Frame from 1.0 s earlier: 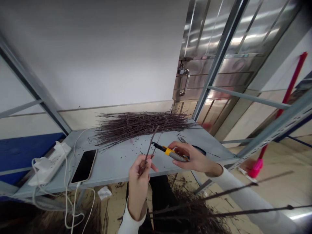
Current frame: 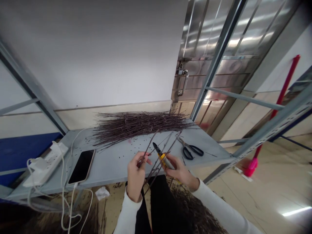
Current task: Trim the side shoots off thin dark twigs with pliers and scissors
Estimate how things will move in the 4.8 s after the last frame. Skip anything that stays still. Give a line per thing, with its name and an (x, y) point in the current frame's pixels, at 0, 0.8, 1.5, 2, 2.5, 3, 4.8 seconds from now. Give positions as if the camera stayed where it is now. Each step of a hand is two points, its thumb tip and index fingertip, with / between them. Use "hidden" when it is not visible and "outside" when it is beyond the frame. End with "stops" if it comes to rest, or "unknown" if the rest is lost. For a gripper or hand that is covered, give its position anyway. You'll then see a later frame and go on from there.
yellow-handled pliers: (163, 158) (166, 156) (160, 165) (165, 167) (162, 160) (160, 153) hidden
left hand: (147, 155)/(149, 156) (149, 158)/(153, 159) (146, 155)/(149, 158) (151, 156)/(154, 160) (149, 158)/(151, 159) stops
right hand: (165, 172)/(162, 164) (166, 166)/(163, 156) (154, 177)/(157, 172) (169, 184)/(164, 177) (163, 176)/(157, 160) (162, 163)/(160, 152) unknown

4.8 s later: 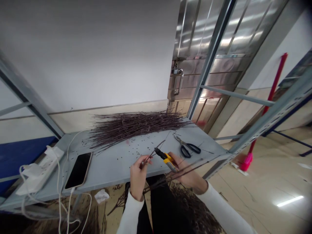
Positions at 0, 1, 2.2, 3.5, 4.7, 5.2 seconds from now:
yellow-handled pliers: hidden (165, 169) (187, 150) (159, 150) stops
small bunch of branching dark twigs: (146, 161) (146, 161) (140, 159) (141, 157) (137, 160) (138, 158)
left hand: (149, 158)/(151, 158) (152, 159)/(152, 161) (146, 157)/(145, 157) (149, 156)/(148, 155) (141, 158)/(141, 158) (143, 158)/(142, 159)

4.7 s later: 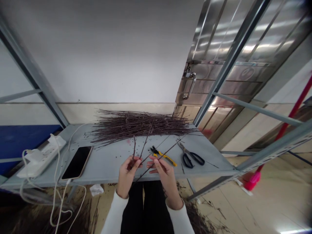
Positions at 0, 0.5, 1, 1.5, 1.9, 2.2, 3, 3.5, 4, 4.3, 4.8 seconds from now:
black-handled scissors: (189, 155) (189, 155) (188, 156) (185, 162) (174, 162) (177, 163) (182, 166) (183, 169) (184, 167) (183, 165) (180, 166)
small bunch of branching dark twigs: (136, 162) (137, 161) (139, 166) (139, 169) (137, 172) (138, 174) (143, 177) (152, 170) (156, 169) (154, 168) (151, 170)
left hand: (140, 160)/(140, 160) (142, 161)/(141, 162) (144, 164)/(145, 165) (146, 168)/(147, 168) (144, 171)/(146, 170) (144, 173)/(148, 173) (149, 175)/(152, 177) (159, 167)/(161, 162) (162, 164)/(163, 171) (160, 163)/(161, 169) (159, 166)/(160, 170)
right hand: (154, 160)/(149, 157) (186, 158)/(186, 155) (188, 158)/(191, 155) (182, 160)/(180, 158) (169, 163)/(167, 160) (169, 167)/(170, 157) (180, 169)/(186, 164) (177, 171)/(185, 165) (178, 169)/(185, 164) (181, 169)/(188, 165) (173, 167)/(181, 162)

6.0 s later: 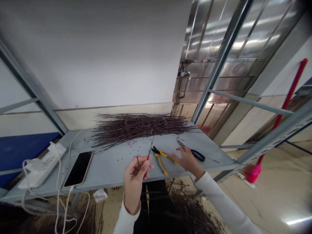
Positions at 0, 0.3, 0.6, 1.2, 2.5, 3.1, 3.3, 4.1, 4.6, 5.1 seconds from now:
yellow-handled pliers: (162, 157) (159, 156) (162, 153) (166, 154) (164, 157) (164, 161) (162, 157) (165, 173) (217, 158) (194, 155)
small bunch of branching dark twigs: (141, 166) (141, 167) (139, 167) (141, 163) (142, 164) (143, 166) (146, 166) (146, 167) (134, 164) (134, 162)
left hand: (148, 160)/(149, 159) (148, 160)/(149, 160) (147, 161)/(147, 160) (149, 157)/(148, 157) (150, 159)/(151, 159) (149, 159)/(150, 160) (150, 160)/(151, 163) (152, 161)/(152, 163) (140, 160)/(140, 166) (139, 158)/(138, 160)
right hand: (175, 155)/(177, 150) (161, 170)/(164, 155) (165, 161)/(165, 154) (171, 163)/(166, 151) (168, 164)/(165, 156) (167, 170)/(166, 161) (168, 164)/(165, 153) (172, 186)/(162, 178) (203, 156)/(209, 153) (187, 153)/(191, 149)

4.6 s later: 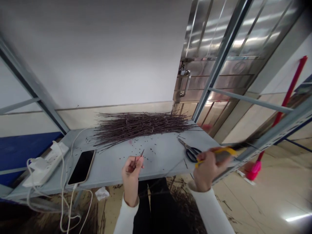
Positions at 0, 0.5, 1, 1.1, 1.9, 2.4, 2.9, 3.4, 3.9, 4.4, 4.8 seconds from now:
yellow-handled pliers: (218, 154) (195, 152) (162, 152) stops
small bunch of branching dark twigs: (136, 161) (137, 160) (135, 157) (136, 156) (139, 163) (137, 154) (141, 156) (142, 154) (141, 158) (144, 161) (143, 162)
left hand: (142, 157)/(142, 163) (141, 156)/(141, 158) (141, 152)/(140, 154) (142, 151)/(141, 153) (142, 147)/(141, 144) (140, 162)/(137, 150) (145, 157)/(144, 156) (148, 154)/(145, 156) (146, 159)/(146, 159) (149, 162)/(150, 163) (147, 162)/(148, 163)
right hand: (205, 153)/(210, 151) (188, 150)/(192, 147) (160, 157)/(161, 149) (159, 155)/(160, 149) (143, 171)/(139, 173) (140, 159)/(137, 160) (145, 160)/(145, 162) (152, 160)/(153, 163) (189, 153)/(191, 150) (191, 156)/(193, 153) (190, 152)/(192, 148)

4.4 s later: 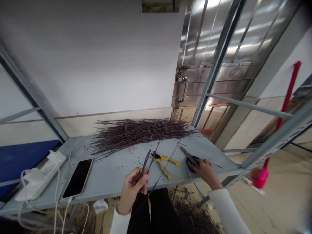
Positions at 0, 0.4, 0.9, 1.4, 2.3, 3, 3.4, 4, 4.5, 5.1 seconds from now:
black-handled scissors: (191, 160) (190, 156) (184, 167) (184, 174) (183, 173) (189, 174) (188, 174) (184, 175) (192, 174) (184, 159)
small bunch of branching dark twigs: (142, 172) (141, 173) (141, 174) (141, 175) (150, 177) (162, 182) (160, 182) (150, 183) (148, 179) (143, 182)
left hand: (147, 173)/(149, 174) (145, 174)/(147, 174) (145, 174)/(147, 175) (145, 176)/(148, 174) (156, 176)/(159, 173) (161, 184)/(169, 172) (160, 184)/(166, 173) (158, 181)/(163, 179) (155, 176)/(158, 174) (150, 178)/(154, 174)
right hand: (193, 164)/(195, 161) (192, 160)/(194, 156) (175, 170)/(177, 160) (176, 178)/(178, 167) (179, 173)/(185, 170) (184, 172)/(189, 169) (183, 174)/(192, 172) (176, 176)/(186, 174) (188, 180)/(193, 169) (185, 158)/(187, 156)

